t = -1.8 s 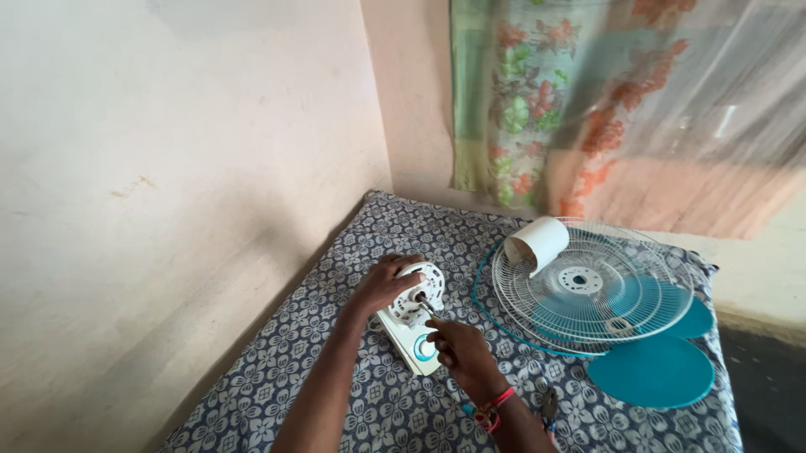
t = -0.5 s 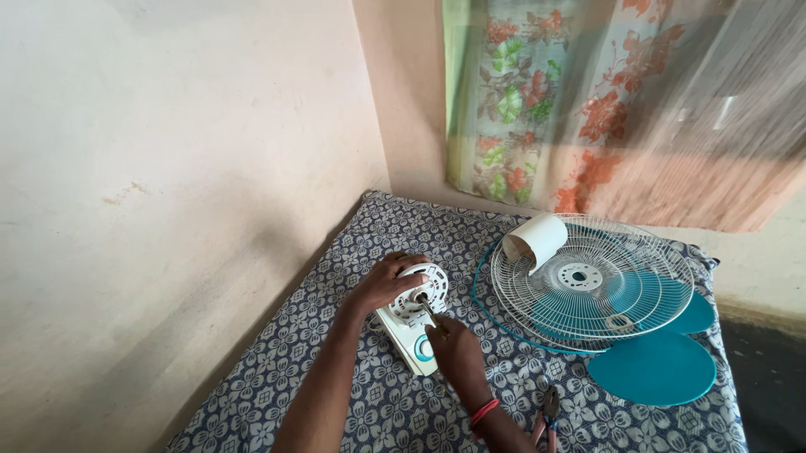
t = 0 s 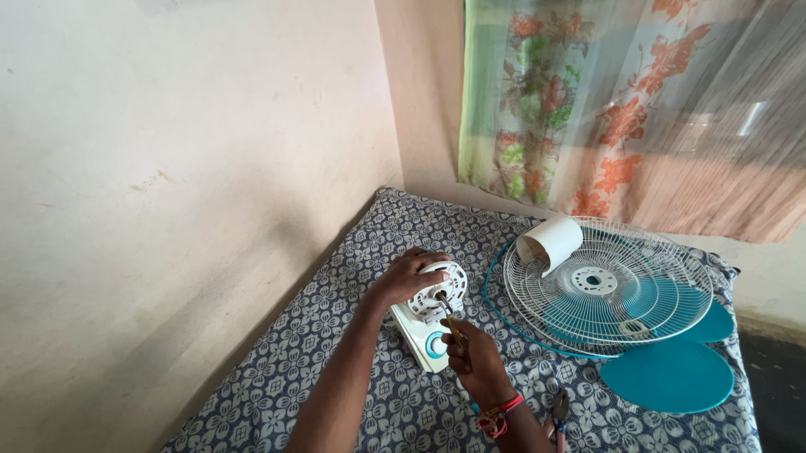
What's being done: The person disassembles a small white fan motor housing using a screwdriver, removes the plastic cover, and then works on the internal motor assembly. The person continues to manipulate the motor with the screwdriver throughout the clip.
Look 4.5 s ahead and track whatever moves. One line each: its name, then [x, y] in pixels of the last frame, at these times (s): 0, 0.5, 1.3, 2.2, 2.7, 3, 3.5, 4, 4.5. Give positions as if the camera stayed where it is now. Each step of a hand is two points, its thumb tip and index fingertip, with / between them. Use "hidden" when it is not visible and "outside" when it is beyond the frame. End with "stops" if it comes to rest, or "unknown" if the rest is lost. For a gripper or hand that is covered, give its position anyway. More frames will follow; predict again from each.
yellow-handled screwdriver: [452, 323] [454, 315] [458, 312] [457, 315] [458, 322] [459, 313] [459, 322] [476, 313] [498, 321]
round white slotted motor cover: [440, 289] [441, 290] [440, 288] [435, 289] [435, 289] [436, 288] [437, 288] [439, 292] [456, 302]
left hand: [447, 275]/[447, 257] [448, 277]/[446, 258] [449, 275]/[446, 257] [445, 275]/[441, 256] [445, 276]/[440, 256] [443, 275]/[440, 256] [444, 270]/[440, 254] [443, 276]/[441, 256] [439, 252]/[442, 252]
right hand: [457, 320]/[446, 324] [454, 324]/[455, 315] [455, 324]/[455, 324] [455, 317]/[451, 320] [466, 315]/[449, 315] [457, 319]/[454, 312] [464, 326]/[458, 322] [466, 307]/[459, 316] [483, 320]/[480, 328]

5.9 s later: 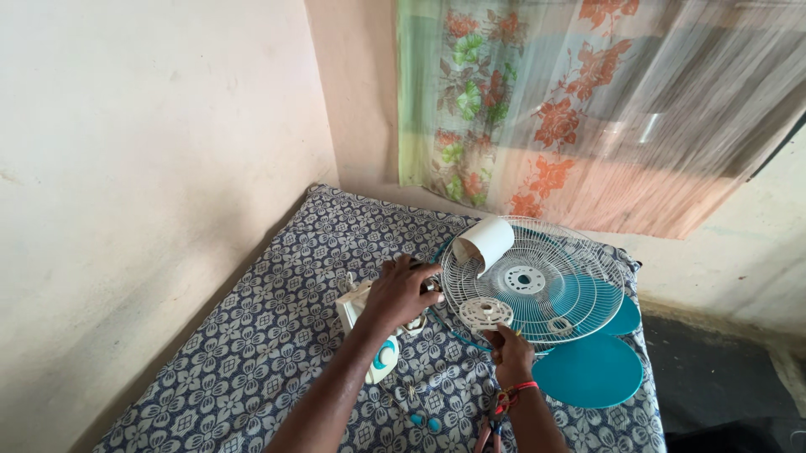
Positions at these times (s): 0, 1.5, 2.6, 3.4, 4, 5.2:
yellow-handled screwdriver: [515, 335] [416, 316] [431, 305] [433, 280] [433, 277] [412, 310]
round white slotted motor cover: [486, 313] [466, 337] stops
white fan base with metal motor: [375, 330] [357, 342] [353, 344] [354, 339] [352, 340] [350, 348]
left hand: [441, 301]/[437, 267] [377, 279]/[381, 266] [359, 283]/[351, 294] [337, 310]/[339, 312] [334, 311]/[341, 315] [387, 301]/[363, 270]
right hand: [502, 327]/[499, 328] [403, 326]/[407, 326] [419, 315]/[418, 315] [424, 283]/[418, 284] [423, 281]/[416, 281] [396, 312]/[400, 304]

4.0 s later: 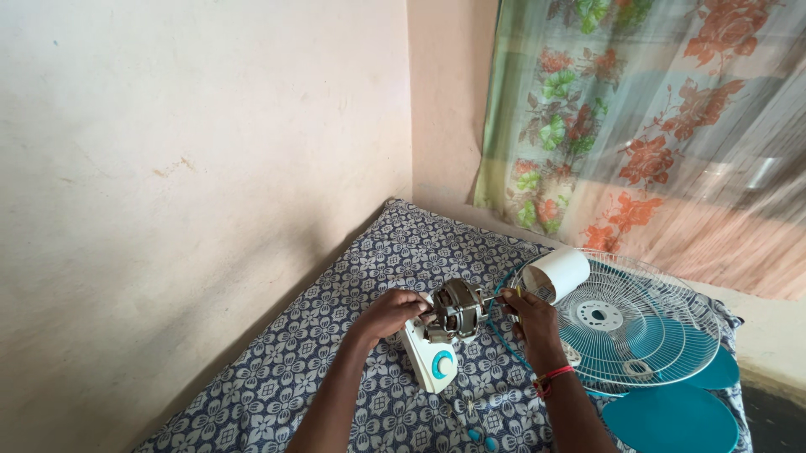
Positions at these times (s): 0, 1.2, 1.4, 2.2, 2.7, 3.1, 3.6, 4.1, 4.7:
yellow-handled screwdriver: [519, 292] [496, 319] [488, 311] [492, 298] [494, 316] [495, 323] hidden hidden hidden
left hand: [423, 309]/[427, 314] [475, 306]/[453, 276] [472, 292]/[446, 275] [492, 306]/[451, 273] [479, 307]/[467, 275] [483, 304]/[465, 263] [462, 309]/[451, 261] [431, 371]/[428, 322] [447, 348]/[432, 332]
right hand: [509, 294]/[502, 294] [482, 318]/[484, 313] [475, 318]/[480, 303] [490, 306]/[481, 299] [491, 319]/[484, 313] [484, 326]/[480, 325] [469, 326]/[473, 324] [476, 314]/[470, 313] [473, 313]/[468, 321]

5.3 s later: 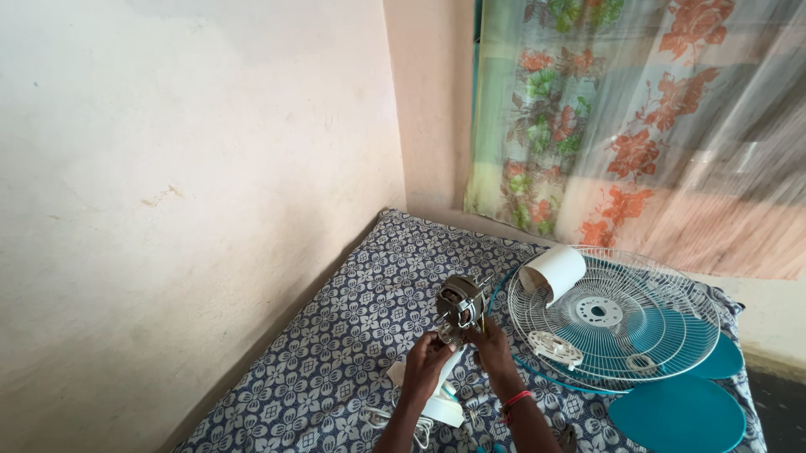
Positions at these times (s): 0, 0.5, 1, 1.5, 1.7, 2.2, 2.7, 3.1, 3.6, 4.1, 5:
yellow-handled screwdriver: [484, 323] [478, 348] [466, 344] [464, 341] [465, 341] [465, 342] [465, 340] [464, 340] [464, 339] [461, 344] [463, 348]
left hand: [452, 347]/[449, 342] [437, 351]/[433, 342] [435, 348]/[435, 347] [429, 347]/[436, 345] [432, 353]/[435, 345] [437, 357]/[435, 346] [436, 355]/[436, 347] [435, 356]/[435, 348] [438, 355]/[435, 347] [442, 350]/[433, 352] [435, 345]/[436, 343]
right hand: [470, 326]/[466, 329] [460, 347]/[455, 353] [452, 347]/[444, 346] [451, 342]/[445, 349] [453, 341]/[445, 349] [453, 339]/[447, 348] [454, 338]/[446, 346] [451, 338]/[443, 345] [451, 339]/[445, 347] [446, 345]/[442, 350] [435, 357]/[441, 348]

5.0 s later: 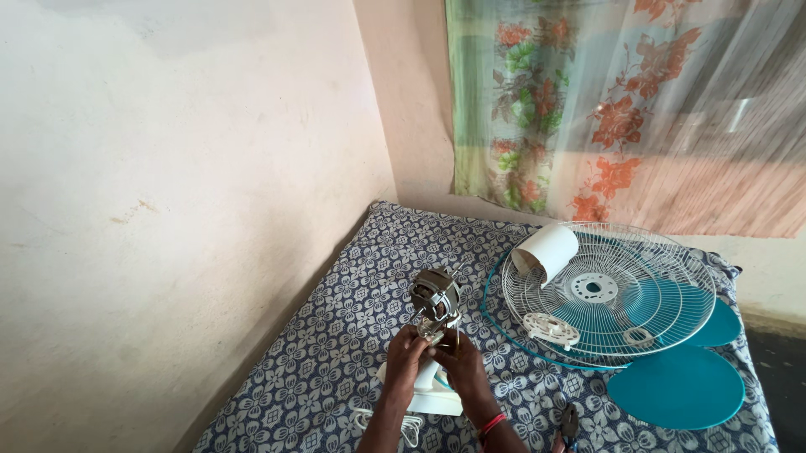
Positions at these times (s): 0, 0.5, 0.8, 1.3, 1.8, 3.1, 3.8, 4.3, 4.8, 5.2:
yellow-handled screwdriver: [457, 338] [458, 350] [457, 356] [458, 363] [459, 362] [468, 338] [469, 328] [467, 333] stops
left hand: [429, 338]/[430, 336] [431, 338]/[430, 339] [433, 339]/[431, 339] [431, 336]/[431, 338] [435, 341]/[436, 338] [437, 340]/[433, 340] [449, 337]/[441, 342] [440, 340]/[438, 341] stops
right hand: [430, 350]/[436, 339] [432, 351]/[447, 341] [434, 349]/[446, 341] [434, 349]/[445, 342] [436, 349]/[447, 344] [452, 334]/[445, 341] [457, 334]/[453, 339] [456, 332]/[451, 347] stops

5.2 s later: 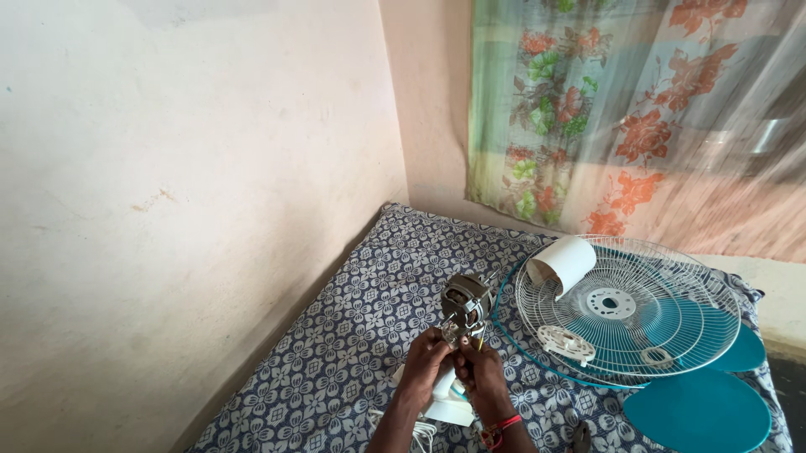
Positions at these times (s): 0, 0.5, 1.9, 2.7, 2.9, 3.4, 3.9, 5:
right hand: [463, 339]/[461, 351] [465, 336]/[460, 346] [462, 341]/[462, 352] [457, 350]/[456, 359] [455, 352]/[455, 359] [458, 343]/[454, 360] [455, 347]/[454, 362] [485, 341]/[479, 349]

